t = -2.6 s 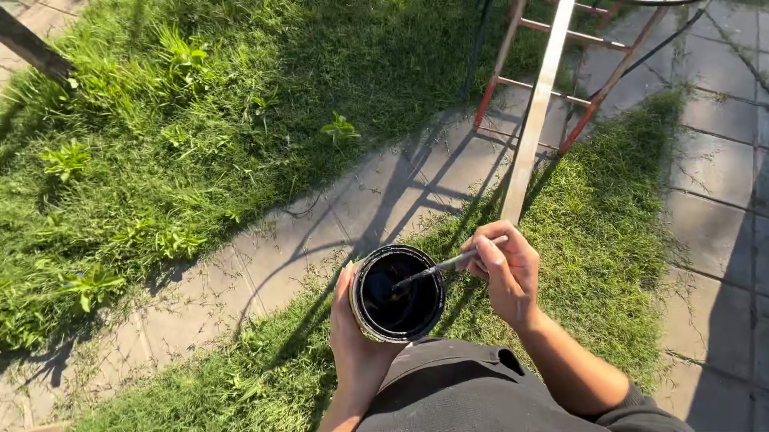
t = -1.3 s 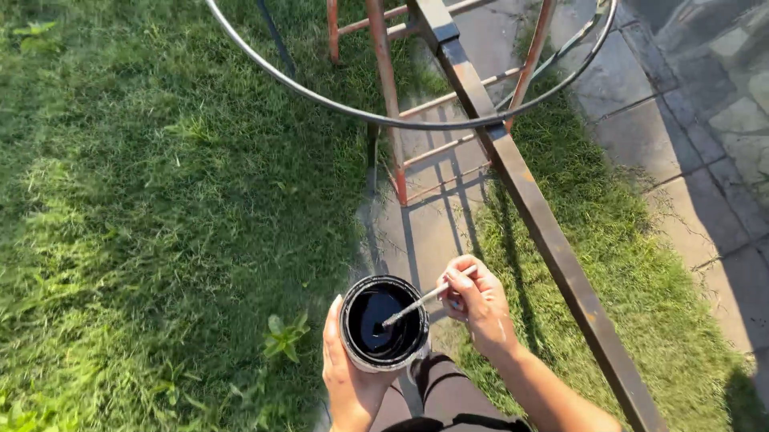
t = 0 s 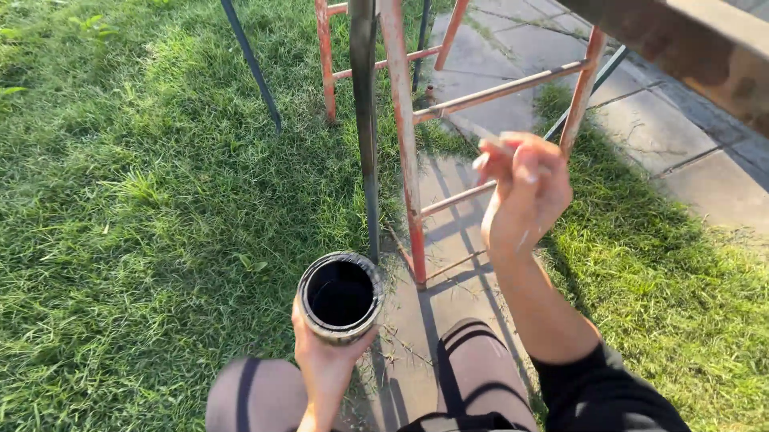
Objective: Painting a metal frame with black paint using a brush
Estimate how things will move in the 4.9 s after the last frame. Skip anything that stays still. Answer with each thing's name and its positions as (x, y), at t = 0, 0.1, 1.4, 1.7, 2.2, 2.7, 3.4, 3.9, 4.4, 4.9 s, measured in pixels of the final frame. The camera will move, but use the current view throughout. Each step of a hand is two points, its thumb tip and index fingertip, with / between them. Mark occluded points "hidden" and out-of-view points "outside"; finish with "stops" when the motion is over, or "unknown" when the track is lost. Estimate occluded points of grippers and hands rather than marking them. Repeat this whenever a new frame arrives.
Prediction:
small paintbrush: (495, 145) (474, 52) (431, 34) (430, 45) (428, 57) (419, 67) (447, 41) (454, 29) (416, 72) (411, 164)
left hand: (375, 328)/(299, 288) (364, 332)/(294, 306) (368, 325)/(312, 301) (368, 326)/(313, 301) (366, 321)/(312, 296) (366, 322)/(310, 299) (365, 323)/(312, 298) (367, 318)/(313, 293) (365, 320)/(313, 293) (371, 319)/(319, 291)
right hand: (526, 151)/(513, 155) (528, 81)/(509, 83) (469, 55)/(467, 55) (469, 59)/(465, 65) (464, 71)/(456, 75) (448, 83)/(444, 82) (493, 47)/(484, 53) (500, 41)/(489, 44) (440, 106)/(449, 98) (433, 177)/(430, 175)

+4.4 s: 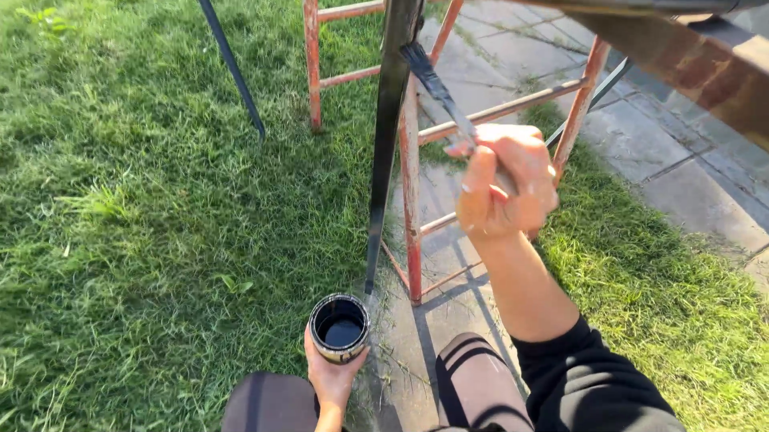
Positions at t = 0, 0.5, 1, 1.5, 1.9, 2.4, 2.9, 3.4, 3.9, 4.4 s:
open can of black paint: (339, 328) (346, 328) (390, 333) (393, 335) (376, 324) (359, 330) (361, 330) (359, 327) (363, 327) (368, 328)
small paintbrush: (457, 115) (430, 201) (438, 335) (424, 323) (428, 308) (434, 198) (450, 120) (463, 123) (449, 169) (445, 160)
left hand: (365, 350)/(308, 323) (372, 350)/(315, 321) (400, 358)/(357, 319) (401, 353)/(356, 319) (392, 353)/(334, 315) (387, 352)/(324, 323) (389, 353)/(326, 321) (386, 350)/(326, 319) (390, 350)/(329, 319) (393, 352)/(334, 317)
right hand: (485, 154)/(495, 146) (456, 217)/(449, 211) (444, 331)/(447, 322) (440, 307)/(446, 307) (446, 293)/(446, 301) (469, 196)/(456, 197) (494, 143)/(475, 135) (506, 140)/(489, 136) (484, 176)/(474, 176) (484, 172)/(470, 168)

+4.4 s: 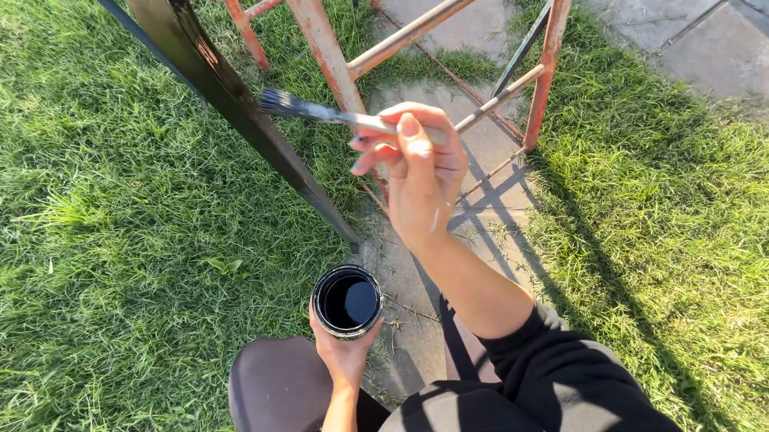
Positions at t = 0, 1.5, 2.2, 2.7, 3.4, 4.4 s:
small paintbrush: (351, 119) (365, 119) (360, 152) (376, 129) (382, 161) (358, 151)
right hand: (407, 124)/(389, 121) (409, 107)/(394, 112) (402, 147)/(390, 150) (433, 122)/(414, 123) (420, 156)/(411, 156) (391, 156)/(386, 150)

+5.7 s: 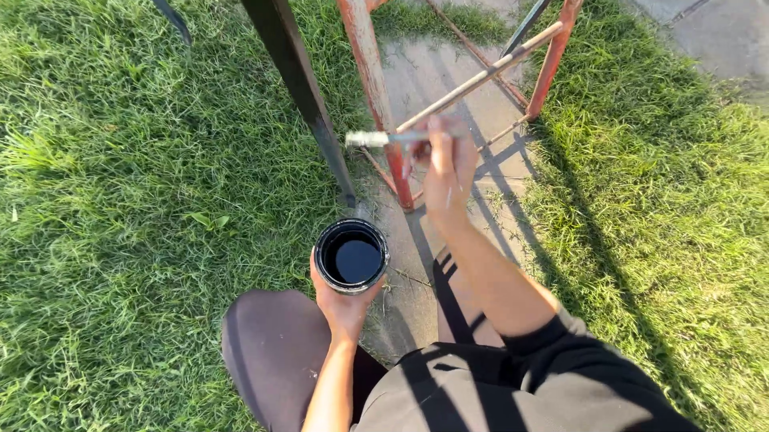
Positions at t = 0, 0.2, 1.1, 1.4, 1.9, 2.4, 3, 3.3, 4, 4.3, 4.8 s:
open can of black paint: (351, 256) (350, 253) (342, 256) (344, 254) (332, 257) (317, 257) (354, 272) (367, 272) (348, 264) stops
small paintbrush: (396, 138) (374, 81) (383, 130) (383, 100) (401, 146) (338, 129) (395, 272) (376, 292) (390, 245) (398, 242) (390, 151)
left hand: (379, 277)/(308, 247) (380, 276)/(312, 248) (375, 274)/(297, 248) (375, 277)/(298, 248) (366, 278)/(294, 255) (353, 275)/(273, 256) (364, 279)/(310, 262) (380, 282)/(327, 261) (371, 285)/(302, 258) (371, 283)/(292, 259) (377, 276)/(299, 260)
right hand: (433, 121)/(416, 131) (398, 51)/(387, 68) (406, 116)/(393, 124) (430, 93)/(415, 94) (423, 198)/(435, 162) (340, 174)/(340, 145) (407, 273)/(405, 271) (378, 292)/(375, 290) (407, 241)/(403, 236) (414, 238)/(414, 235) (419, 150)/(415, 150)

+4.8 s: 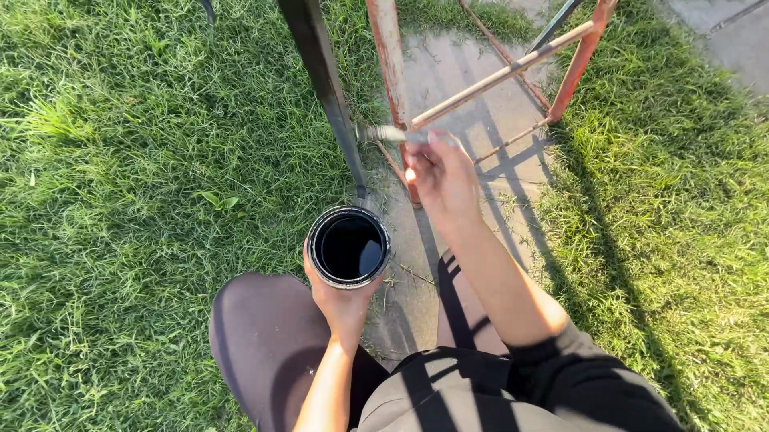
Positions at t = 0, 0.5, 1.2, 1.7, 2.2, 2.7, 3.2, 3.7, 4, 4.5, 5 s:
open can of black paint: (347, 247) (331, 254) (329, 254) (326, 252) stops
small paintbrush: (404, 136) (398, 100) (384, 124) (401, 115) (408, 133) (394, 141) (394, 164) (384, 102) (385, 145) (388, 161) (423, 148)
left hand: (381, 264)/(303, 240) (370, 271)/(288, 251) (365, 275)/(296, 249) (367, 269)/(292, 254) stops
right hand: (433, 137)/(429, 137) (425, 109)/(417, 111) (407, 128)/(399, 128) (412, 109)/(412, 110) (428, 131)/(425, 130) (408, 137)/(400, 140) (404, 161)/(402, 163) (409, 107)/(401, 106) (402, 147)/(398, 147) (400, 160)/(400, 159) (449, 147)/(442, 157)

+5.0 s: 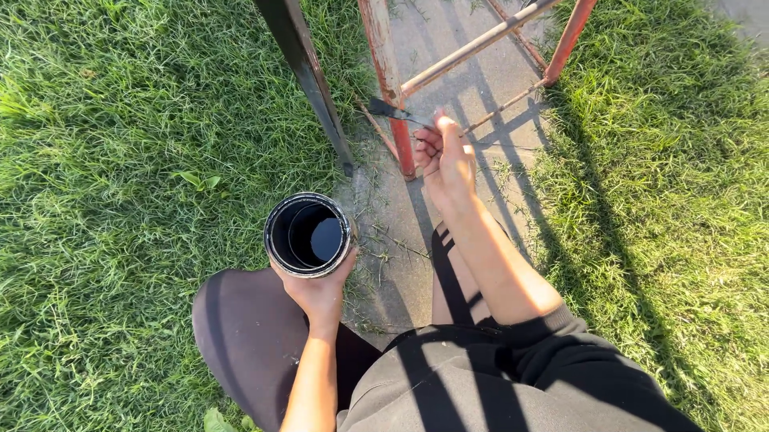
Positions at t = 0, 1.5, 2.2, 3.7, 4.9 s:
open can of black paint: (309, 235) (307, 240) (331, 233) (316, 239) (297, 236)
small paintbrush: (412, 118) (384, 125) (447, 194) (366, 243) (359, 222)
left hand: (353, 252)/(271, 238) (350, 256)/(269, 243) (348, 238)/(276, 228) (346, 251)/(257, 244) (336, 250)/(238, 244)
right hand: (439, 116)/(432, 126) (406, 125)/(397, 130) (462, 196)/(464, 186) (378, 243)/(376, 233) (355, 233)/(357, 223)

